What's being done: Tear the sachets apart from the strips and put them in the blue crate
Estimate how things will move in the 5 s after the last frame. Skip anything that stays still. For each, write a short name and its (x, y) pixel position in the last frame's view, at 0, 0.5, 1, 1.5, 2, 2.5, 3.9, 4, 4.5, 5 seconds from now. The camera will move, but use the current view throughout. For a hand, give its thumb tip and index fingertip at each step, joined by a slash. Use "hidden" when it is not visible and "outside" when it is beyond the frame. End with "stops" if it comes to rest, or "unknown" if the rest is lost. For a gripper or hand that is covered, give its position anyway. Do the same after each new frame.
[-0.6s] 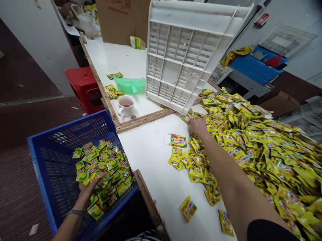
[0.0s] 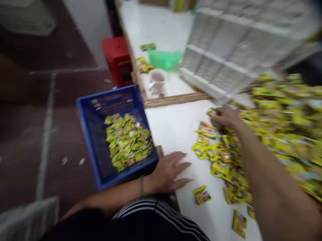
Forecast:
small yellow-green printed box: (213, 113) (209, 123) (204, 191) (216, 227) (237, 220) outside outside outside outside outside
yellow sachet: (240, 224) (240, 224) (240, 224) (240, 224) outside outside hidden hidden hidden hidden
left hand: (186, 178)/(185, 163) (193, 181)/(186, 170) (199, 177)/(198, 172) (216, 219)/(213, 202) outside/(239, 214) outside outside outside outside outside
right hand: (213, 118)/(218, 118) (208, 126)/(212, 125) (219, 193)/(210, 182) (233, 229)/(231, 206) (240, 211)/(244, 201) outside outside outside outside outside

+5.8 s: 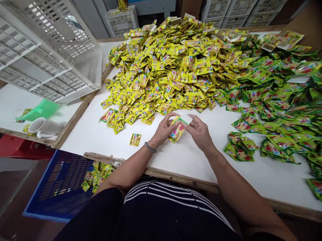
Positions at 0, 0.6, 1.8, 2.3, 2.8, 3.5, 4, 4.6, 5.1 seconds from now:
small yellow-green printed box: (178, 130) (176, 130) (175, 153) stops
small yellow-green printed box: (107, 116) (107, 116) (107, 116) (110, 117) (140, 115) (165, 125) (171, 131) stops
bunch of green sachets: (241, 147) (241, 147) (235, 143) (184, 125) (189, 125) (194, 129) stops
green sachet: hidden hidden hidden hidden (188, 118) (179, 122) (181, 121) hidden hidden
green sachet: hidden hidden hidden hidden hidden hidden hidden (191, 116) (184, 121)
left hand: (181, 122)/(178, 116) (180, 121)/(176, 118) (188, 139)/(185, 135) (113, 115)/(103, 116) (134, 113)/(129, 110) (173, 121)/(166, 119) (178, 124)/(177, 125) (176, 122)/(173, 120) (178, 124)/(174, 121)
right hand: (183, 124)/(183, 115) (185, 125)/(181, 122) (213, 138)/(220, 129) (184, 122)/(184, 115) (191, 116)/(190, 118) (181, 120)/(181, 123) (186, 116)/(185, 119) (187, 115)/(190, 113) (180, 122)/(180, 121)

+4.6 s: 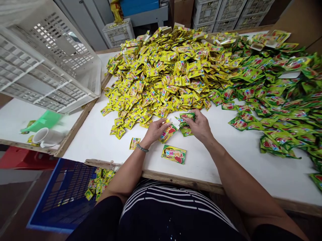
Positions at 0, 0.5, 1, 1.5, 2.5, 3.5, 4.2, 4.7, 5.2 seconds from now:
green sachet: (187, 117) (180, 122) (179, 123) (175, 122) hidden hidden hidden hidden hidden
left hand: (172, 124)/(170, 123) (174, 126)/(171, 123) (176, 129)/(172, 124) (175, 129)/(171, 124) (174, 133)/(170, 127) stops
right hand: (182, 117)/(186, 115) (176, 124)/(177, 123) (175, 123)/(181, 129) (172, 121)/(175, 122) (180, 125)/(178, 123) (175, 125)/(176, 116) (174, 130)/(171, 119) (171, 125)/(171, 121) (172, 123)/(174, 114)

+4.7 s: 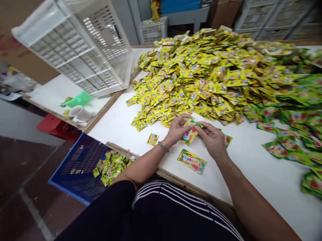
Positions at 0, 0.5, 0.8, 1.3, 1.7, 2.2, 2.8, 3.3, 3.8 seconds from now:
right hand: (196, 128)/(196, 124) (197, 127)/(200, 118) (201, 125)/(197, 120) (195, 127)/(195, 120) (197, 126)/(193, 122) (200, 127)/(196, 126) (199, 127)/(197, 126) (199, 126)/(193, 126) (200, 127)/(197, 119)

